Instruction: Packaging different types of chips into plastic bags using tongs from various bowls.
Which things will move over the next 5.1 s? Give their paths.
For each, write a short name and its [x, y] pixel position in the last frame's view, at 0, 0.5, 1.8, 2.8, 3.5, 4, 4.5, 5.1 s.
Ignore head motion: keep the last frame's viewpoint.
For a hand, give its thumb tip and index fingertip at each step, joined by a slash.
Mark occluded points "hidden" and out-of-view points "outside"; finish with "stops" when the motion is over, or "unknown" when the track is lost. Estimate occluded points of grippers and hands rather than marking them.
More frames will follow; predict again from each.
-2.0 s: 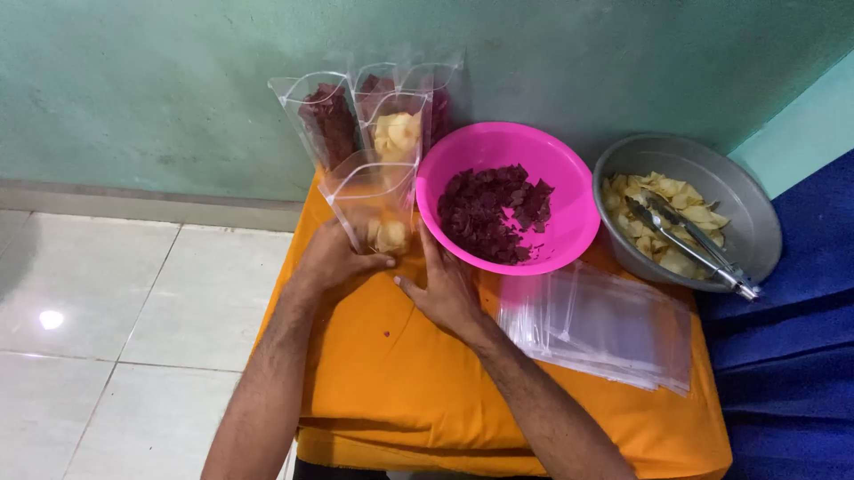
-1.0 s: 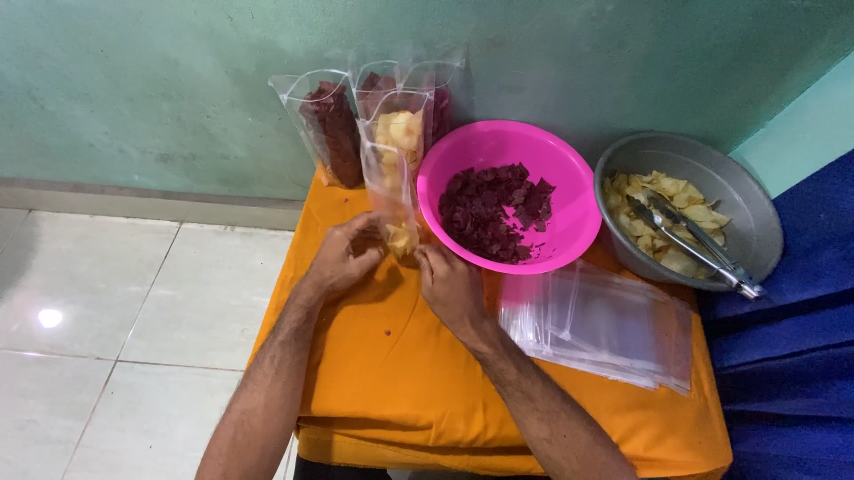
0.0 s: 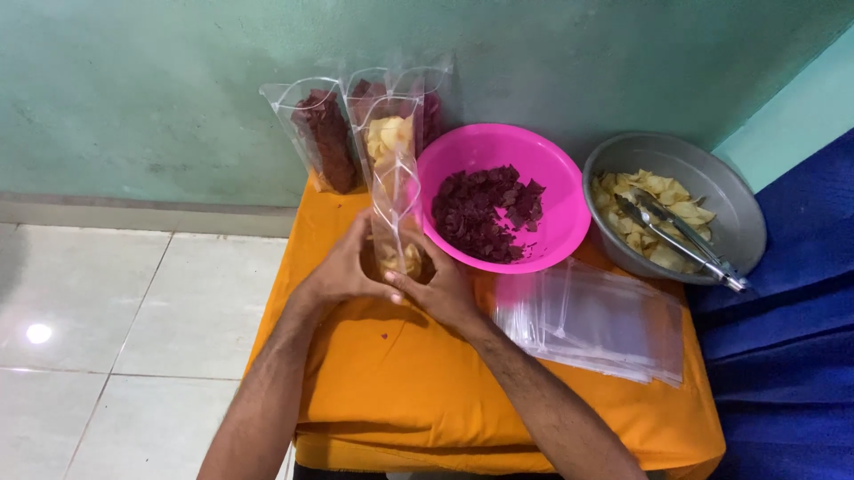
clear zip bag partly filled with yellow chips: [396, 224] [380, 230] [342, 238] [371, 224] [383, 215] [371, 202] [367, 199] [364, 196]
metal tongs: [682, 240] [682, 240] [682, 240] [682, 240] [682, 240] [682, 240] [688, 227] [695, 214]
left hand: [408, 300]/[393, 202] [385, 241]/[376, 196] [289, 193]/[300, 201] [412, 277]/[418, 229] [411, 269]/[393, 233] [395, 254]/[375, 216] [403, 257]/[369, 208] [394, 249]/[367, 206]
right hand: [378, 278]/[395, 230] [374, 308]/[398, 236] [384, 302]/[392, 261] [395, 287]/[411, 227] [392, 288]/[404, 242] [391, 286]/[398, 250] [624, 202]/[634, 190] [663, 229]/[672, 208]

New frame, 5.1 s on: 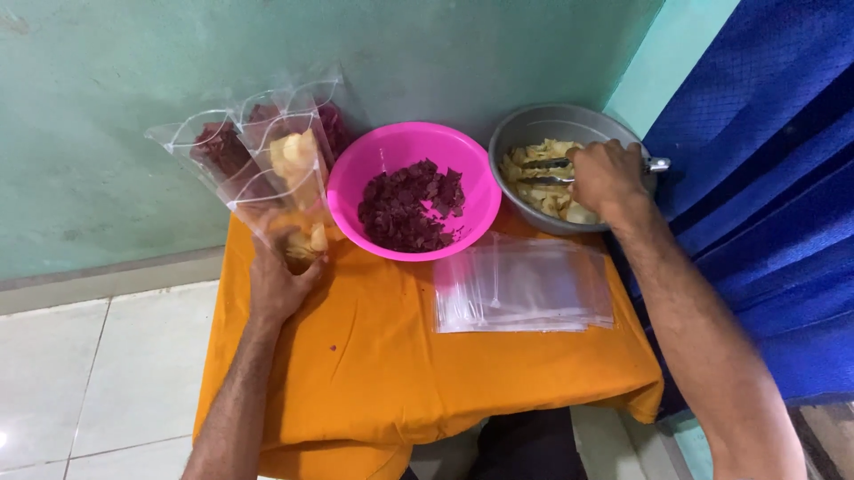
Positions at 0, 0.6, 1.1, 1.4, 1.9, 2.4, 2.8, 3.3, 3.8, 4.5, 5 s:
clear zip bag partly filled with yellow chips: [284, 216] [284, 217] [292, 228] [295, 229] [294, 228] [302, 229] [315, 224] [333, 235] [326, 219] stops
metal tongs: [594, 168] [611, 159] [586, 175] [591, 181] [590, 170] [596, 180] [581, 164] [440, 219] [491, 187] [481, 175] [465, 182]
small round yellow chip: hidden hidden hidden hidden hidden hidden [516, 144] [472, 177] [418, 217] [418, 217] [395, 186]
left hand: [326, 261]/[291, 225] [322, 258]/[287, 232] [314, 256]/[281, 226] [307, 261]/[276, 232] [311, 257]/[277, 224] [306, 259]/[278, 221] [298, 257]/[271, 216] [293, 248]/[281, 215] stops
right hand: [571, 187]/[576, 168] [594, 162]/[600, 150] [560, 179]/[574, 174] [563, 185]/[581, 174] [567, 179]/[577, 162] [571, 185]/[587, 173] [566, 177]/[575, 153] [445, 235]/[433, 214] [484, 216]/[486, 195] [474, 201]/[464, 189] [455, 205]/[455, 190]

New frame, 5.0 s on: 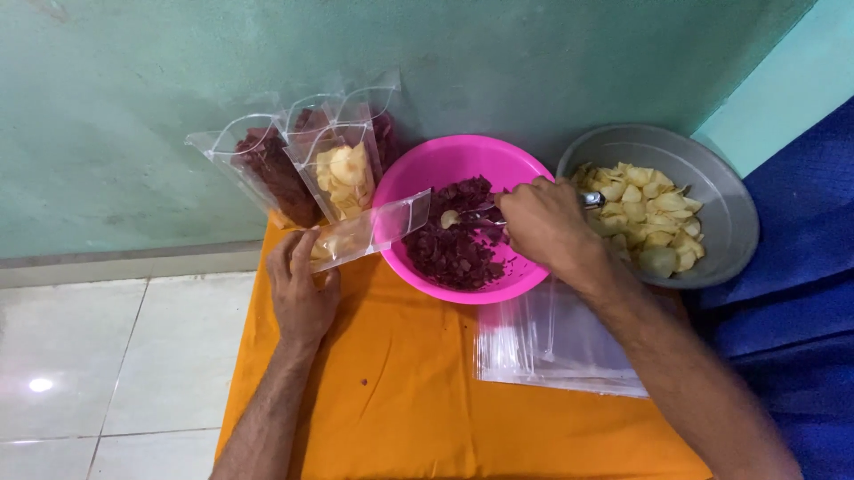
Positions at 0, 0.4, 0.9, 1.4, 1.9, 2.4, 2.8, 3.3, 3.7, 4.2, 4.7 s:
clear zip bag partly filled with yellow chips: [367, 232] [369, 236] [376, 249] [370, 230] [320, 233] [318, 234] [319, 236] [319, 236] [322, 234] [351, 247] [367, 247]
metal tongs: [523, 209] [546, 197] [503, 220] [521, 212] [706, 190] [670, 185] [689, 188] [689, 189] [703, 184] [700, 188] [591, 231]
small round yellow chip: [450, 219] [437, 211] [396, 241] hidden hidden hidden hidden hidden hidden hidden hidden
thin yellow chip: hidden hidden hidden hidden hidden hidden hidden hidden hidden [590, 172] [457, 213]
left hand: [327, 262]/[315, 231] [322, 255]/[316, 228] [332, 256]/[330, 230] [333, 260]/[311, 226] [373, 287]/[347, 240] [382, 288]/[349, 241] [384, 289]/[350, 246] [386, 289]/[353, 244] [380, 287]/[356, 249] [350, 273]/[308, 234] [341, 269]/[319, 243]
right hand: [509, 234]/[510, 216] [539, 214]/[531, 189] [488, 245]/[473, 211] [505, 247]/[490, 187] [686, 208]/[681, 183] [643, 197]/[640, 183] [665, 201]/[663, 187] [660, 205]/[668, 188] [684, 192]/[687, 185] [665, 198]/[669, 168] [585, 245]/[573, 202]

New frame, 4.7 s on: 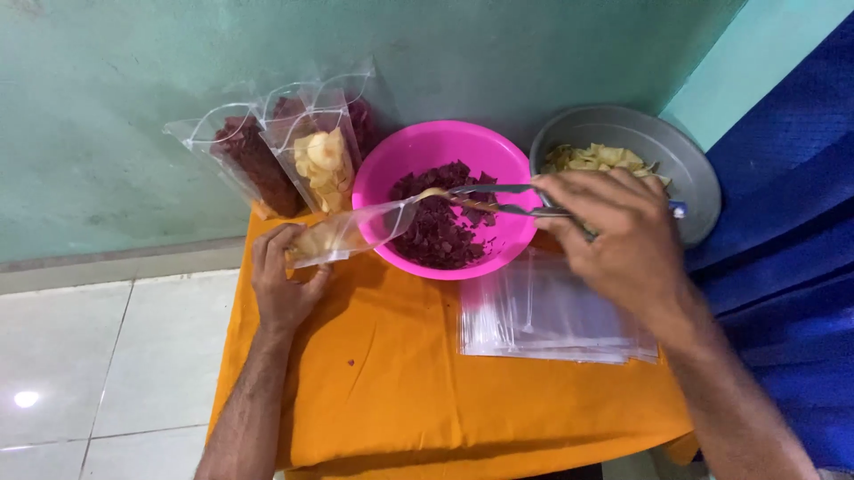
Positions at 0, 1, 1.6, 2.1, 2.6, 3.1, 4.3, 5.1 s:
clear zip bag partly filled with yellow chips: [348, 233] [351, 226] [312, 247] [340, 269] [346, 253] [349, 255] [316, 230] [312, 242]
metal tongs: [556, 204] [514, 194] [653, 194] [634, 182] [504, 265] [494, 261] [647, 170] [667, 180]
pale jagged yellow chip: hidden hidden hidden [554, 150] [403, 263] [399, 257] hidden hidden
left hand: [323, 256]/[300, 230] [333, 263]/[314, 232] [362, 285]/[346, 248] [344, 263]/[312, 235] [314, 241]/[289, 229] [310, 241]/[286, 230] [358, 283]/[333, 240] [364, 292]/[345, 249]
right hand: [552, 219]/[539, 177] [500, 224]/[497, 160] [632, 213]/[631, 183] [627, 197]/[634, 169] [524, 283]/[508, 263] [506, 274]/[494, 261] [632, 193]/[673, 168] [658, 190]/[666, 160]

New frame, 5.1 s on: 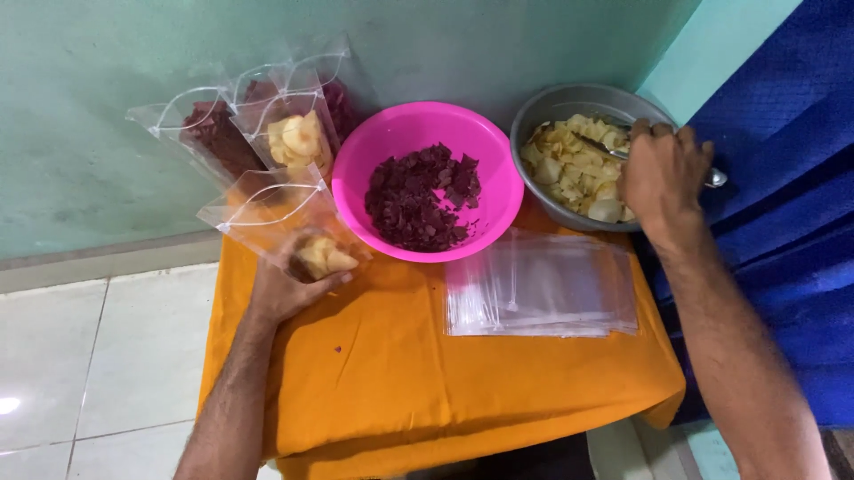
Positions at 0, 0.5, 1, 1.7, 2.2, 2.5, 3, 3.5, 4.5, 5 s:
clear zip bag partly filled with yellow chips: [290, 228] [287, 226] [286, 225] [285, 226] [331, 245] [343, 245] [343, 250] [349, 252] [318, 240] [319, 241]
metal tongs: [643, 153] [620, 174] [639, 156] [639, 172] [561, 189] [496, 253] [463, 257] [395, 258] [600, 180] [587, 194]
broad pale yellow chip: hidden hidden hidden hidden [485, 161] [408, 244] [377, 253] [311, 257] hidden hidden
left hand: [346, 276]/[325, 234] [352, 280]/[328, 232] [344, 274]/[324, 234] [351, 277]/[329, 235] [291, 232]/[283, 220] [304, 230]/[285, 221] [301, 241]/[290, 222] [302, 241]/[307, 226] [353, 292]/[334, 252] [346, 286]/[324, 261]
right hand: [635, 164]/[642, 133] [597, 176]/[617, 171] [612, 173]/[629, 138] [622, 178]/[628, 173] [574, 213]/[569, 183] [514, 278]/[495, 251] [476, 277]/[466, 255] [403, 284]/[393, 261] [584, 187]/[604, 181] [398, 325]/[385, 287]

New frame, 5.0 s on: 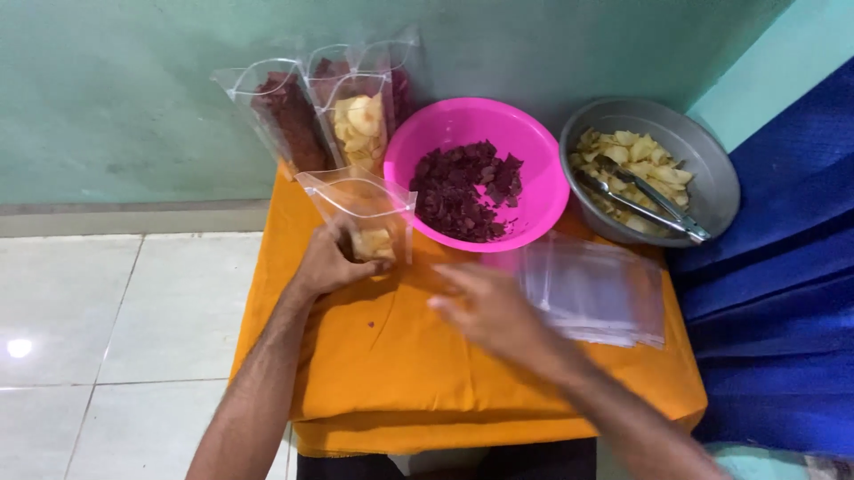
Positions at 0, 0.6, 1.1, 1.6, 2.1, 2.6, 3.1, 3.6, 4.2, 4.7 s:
clear zip bag partly filled with yellow chips: [363, 220] [361, 219] [358, 207] [361, 216] [359, 217] [365, 224] [388, 224] [376, 231] [388, 225] [368, 234]
left hand: [384, 267]/[365, 241] [370, 274]/[370, 242] [364, 230]/[349, 193] [384, 240]/[358, 187] [404, 253]/[365, 208] [393, 272]/[355, 196] [392, 293]/[378, 198] [391, 279]/[384, 176] [379, 285]/[386, 166] [368, 272]/[367, 215]
right hand: [438, 308]/[429, 270] [352, 279]/[372, 239] [366, 277]/[386, 200] [367, 287]/[387, 200] [378, 286]/[383, 228] [374, 287]/[381, 227] [363, 285]/[382, 223] [362, 292]/[385, 220] [354, 283]/[378, 220] [369, 295]/[387, 238]

